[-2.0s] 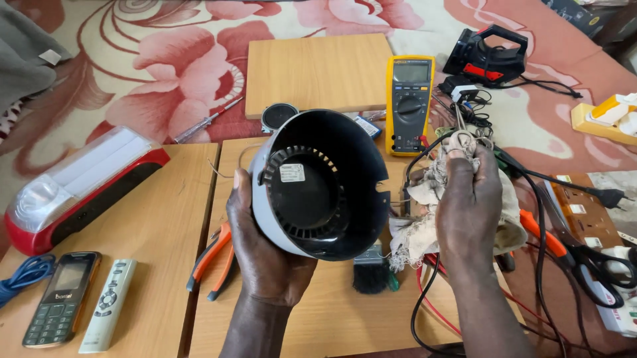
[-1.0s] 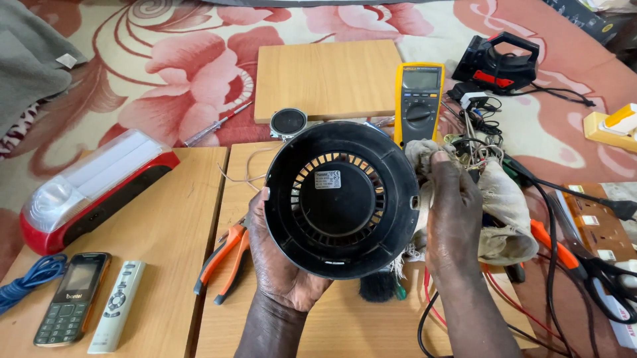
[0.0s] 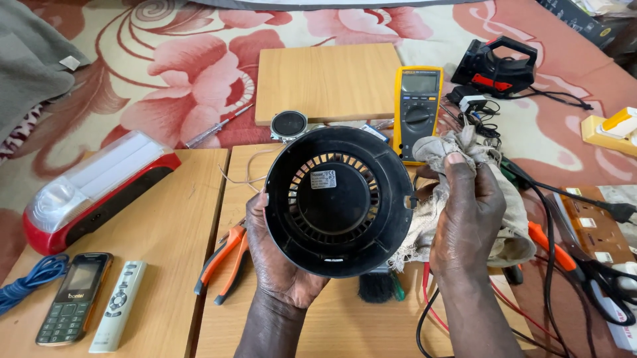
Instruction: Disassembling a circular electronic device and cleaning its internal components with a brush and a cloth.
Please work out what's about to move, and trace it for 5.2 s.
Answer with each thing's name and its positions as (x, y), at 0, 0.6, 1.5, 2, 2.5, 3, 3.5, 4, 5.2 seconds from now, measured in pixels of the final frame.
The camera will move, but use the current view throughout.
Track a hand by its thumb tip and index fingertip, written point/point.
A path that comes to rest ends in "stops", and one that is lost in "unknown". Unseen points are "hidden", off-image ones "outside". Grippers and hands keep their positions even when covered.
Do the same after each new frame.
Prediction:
round grey and black plastic housing: (338, 201) (337, 201) (355, 206) (363, 209) (358, 205) (352, 207) (344, 194) (348, 202) (361, 198)
frayed grey-white cleaning cloth: (443, 179) (440, 184) (390, 176) (358, 171) (341, 175) (339, 210) (308, 200) (316, 220) (426, 236)
left hand: (269, 190)/(313, 171) (269, 191)/(309, 171) (304, 179)/(340, 159) (312, 186)/(330, 213) (301, 179)/(340, 163) (291, 181)/(325, 171) (280, 177)/(315, 164) (289, 178)/(328, 163) (307, 182)/(341, 160)
right hand: (448, 152)/(446, 159) (469, 157)/(446, 175) (348, 193)/(337, 173) (348, 179)/(338, 171) (320, 188)/(316, 177) (332, 176)/(327, 171) (301, 211)/(298, 203) (326, 225)/(326, 233) (325, 180)/(334, 161)

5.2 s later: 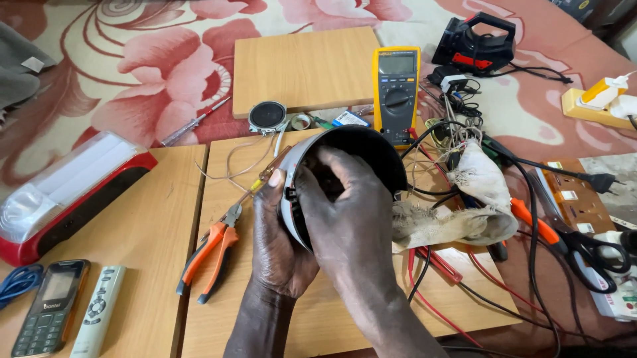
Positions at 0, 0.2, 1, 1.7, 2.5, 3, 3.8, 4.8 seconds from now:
round grey and black plastic housing: (340, 187) (334, 185) (323, 181) (327, 185) (333, 190) (327, 187) (307, 178) (296, 171)
frayed grey-white cleaning cloth: (408, 221) (403, 215) (341, 199) (310, 147) (339, 181) (339, 209) (317, 209) (310, 214)
left hand: (282, 173)/(318, 148) (268, 173)/(308, 155) (257, 163)/(302, 153) (266, 162)/(314, 145) (321, 197)/(309, 155) (312, 197)/(305, 148) (283, 189)/(291, 143) (266, 178)/(284, 142)
right hand: (301, 170)/(310, 150) (297, 185)/(288, 174) (295, 230)/(288, 233) (315, 153)/(314, 133) (346, 196)/(358, 192) (348, 229)/(366, 229) (332, 221)/(325, 210) (300, 247)/(308, 220)

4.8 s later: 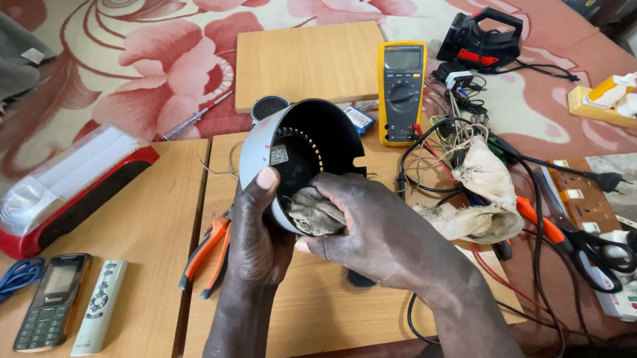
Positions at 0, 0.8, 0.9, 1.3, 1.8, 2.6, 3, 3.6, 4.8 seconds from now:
round grey and black plastic housing: (302, 167) (287, 162) (284, 161) (281, 160) (250, 153) (330, 164) (336, 164) (345, 161) (342, 139)
frayed grey-white cleaning cloth: (317, 211) (474, 176) (455, 186) (411, 194) (511, 177) (539, 178) stops
left hand: (271, 174)/(289, 138) (225, 173)/(255, 140) (224, 171)/(250, 138) (219, 169)/(245, 136) (172, 170)/(215, 126) (261, 170)/(284, 140) (265, 173)/(282, 127) (271, 181)/(284, 127) (302, 176)/(293, 143)
right hand: (305, 244)/(313, 217) (503, 123)/(547, 115) (453, 159)/(469, 139) (420, 209)/(420, 178) (509, 155)/(562, 132) (404, 156)/(378, 129) (412, 156)/(378, 135) (422, 159)/(388, 123) (389, 174)/(401, 108)

